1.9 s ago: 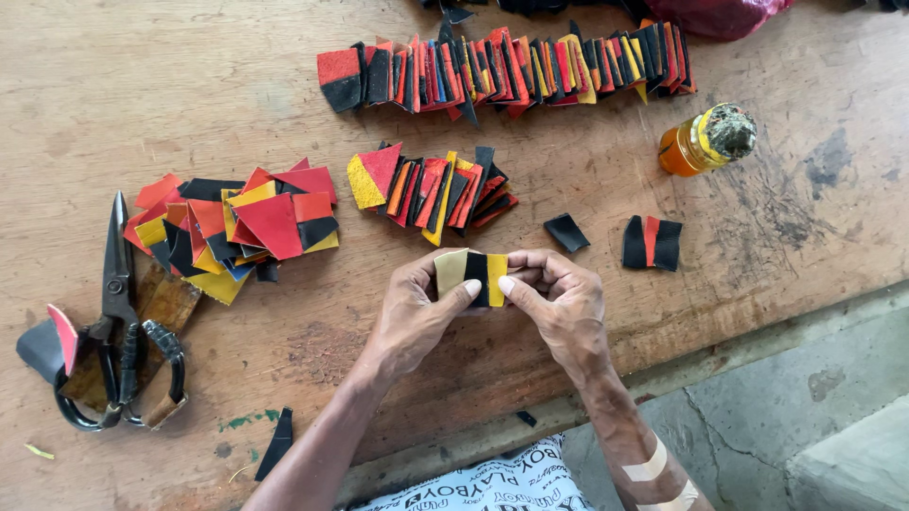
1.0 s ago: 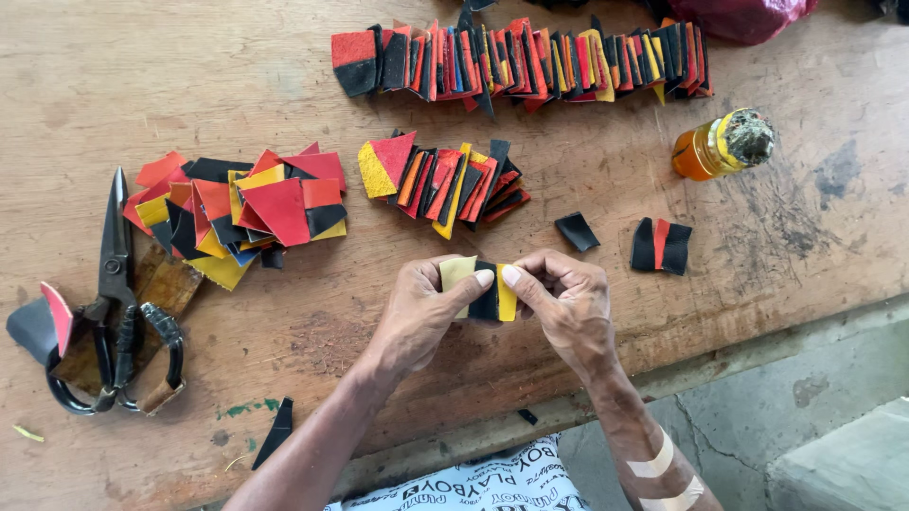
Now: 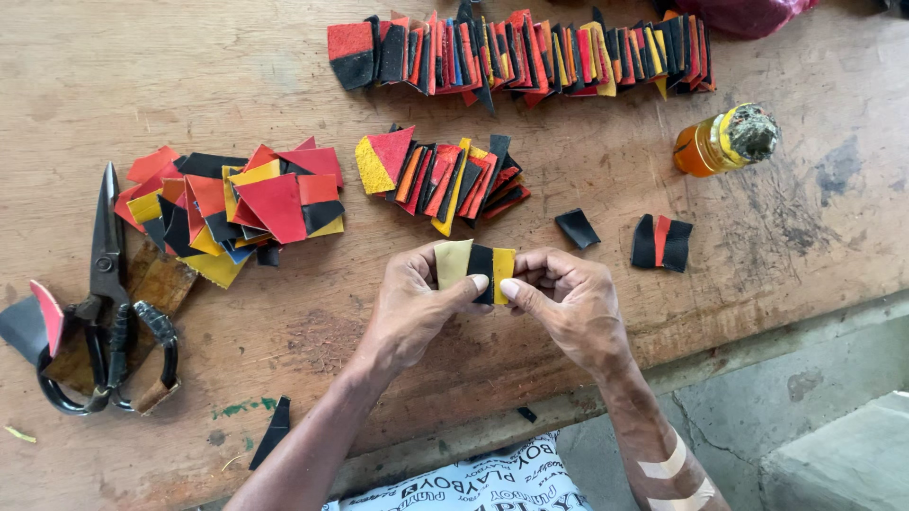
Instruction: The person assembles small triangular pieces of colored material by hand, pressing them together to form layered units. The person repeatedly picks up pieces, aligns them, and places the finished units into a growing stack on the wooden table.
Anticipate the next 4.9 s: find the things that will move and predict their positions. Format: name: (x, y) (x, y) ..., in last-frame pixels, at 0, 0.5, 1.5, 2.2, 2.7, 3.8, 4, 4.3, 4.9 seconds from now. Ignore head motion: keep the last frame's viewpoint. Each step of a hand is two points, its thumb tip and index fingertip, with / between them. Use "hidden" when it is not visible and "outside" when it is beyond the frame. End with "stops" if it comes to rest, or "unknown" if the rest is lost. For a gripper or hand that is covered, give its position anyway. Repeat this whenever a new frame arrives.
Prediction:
beige, black and yellow striped leather patch: (477, 271) (478, 270) (478, 266) (488, 259) (485, 270) (489, 294) (489, 292) (493, 296) (496, 295)
small black rectangular piece: (577, 229) (577, 229) (577, 229) (577, 229) (577, 229) (516, 320) (509, 304) (514, 307) (523, 313)
left hand: (483, 278)/(484, 261) (484, 278)/(484, 260) (485, 290)/(488, 257) (488, 280)/(485, 244) (490, 289)/(488, 256) (467, 331)/(476, 306) (464, 338)/(480, 308) (473, 339)/(486, 314) (479, 338)/(489, 310)
right hand: (507, 288)/(506, 267) (507, 288)/(504, 270) (507, 292)/(504, 280) (509, 286)/(504, 267) (502, 291)/(502, 274) (510, 314)/(522, 309) (498, 289)/(512, 299) (504, 291)/(516, 289) (510, 296)/(526, 303)

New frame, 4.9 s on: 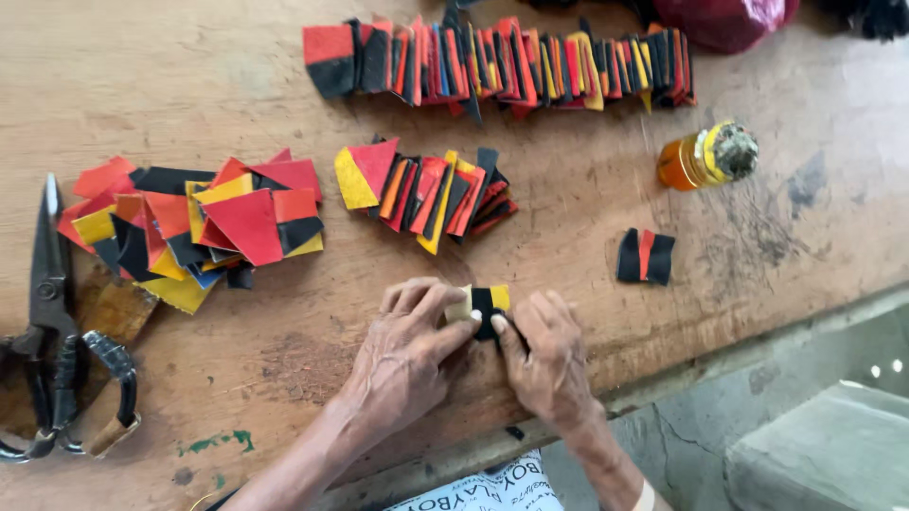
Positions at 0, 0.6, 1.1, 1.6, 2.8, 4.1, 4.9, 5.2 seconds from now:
small black rectangular piece: (508, 328) (504, 287) hidden hidden (510, 300) hidden hidden (556, 261)
left hand: (464, 353)/(474, 324) (460, 356)/(476, 325) (458, 353)/(477, 320) (456, 355)/(482, 322) (461, 360)/(481, 315) (462, 364)/(486, 318) (463, 355)/(482, 306) (469, 352)/(461, 286)
right hand: (494, 308)/(511, 316) (501, 296)/(514, 306) (499, 302)/(511, 306) (495, 312)/(509, 314) (506, 301)/(515, 317) (503, 291)/(517, 315) (505, 279)/(515, 295) (553, 250)/(572, 235)

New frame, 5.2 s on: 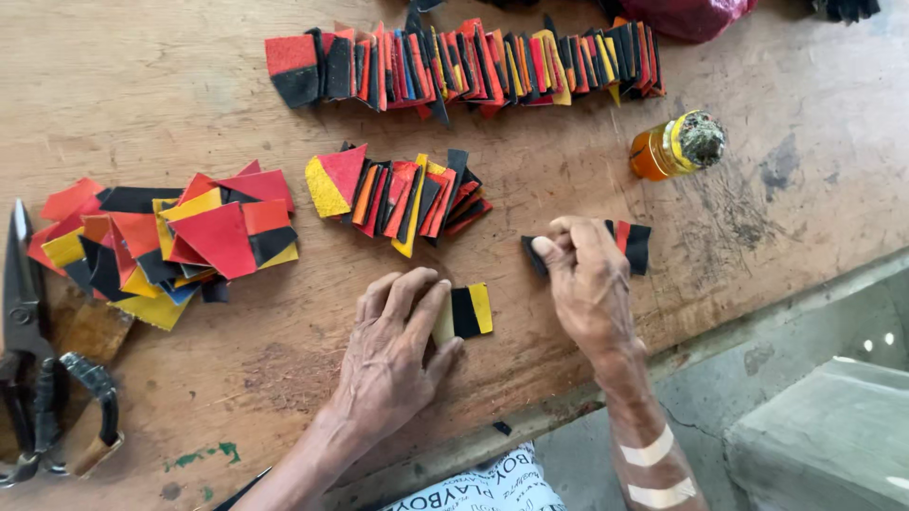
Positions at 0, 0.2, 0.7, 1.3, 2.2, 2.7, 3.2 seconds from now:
beige, black and yellow striped leather patch: (463, 312) (463, 312) (459, 314) (478, 329) (262, 230) stops
long tapered black leather scrap: (247, 491) (247, 491) (247, 491) (247, 491) (247, 491) (247, 491) (294, 405)
left hand: (456, 350)/(444, 286) (453, 344)/(442, 281) (436, 320)/(432, 271) (448, 323)/(446, 291) (225, 218)/(182, 168) outside outside
right hand: (536, 245)/(553, 229) (495, 300)/(502, 272) (569, 214)/(570, 231) (492, 300)/(482, 277) (503, 236)/(507, 206) (443, 272)/(437, 253) (328, 386)/(311, 384)

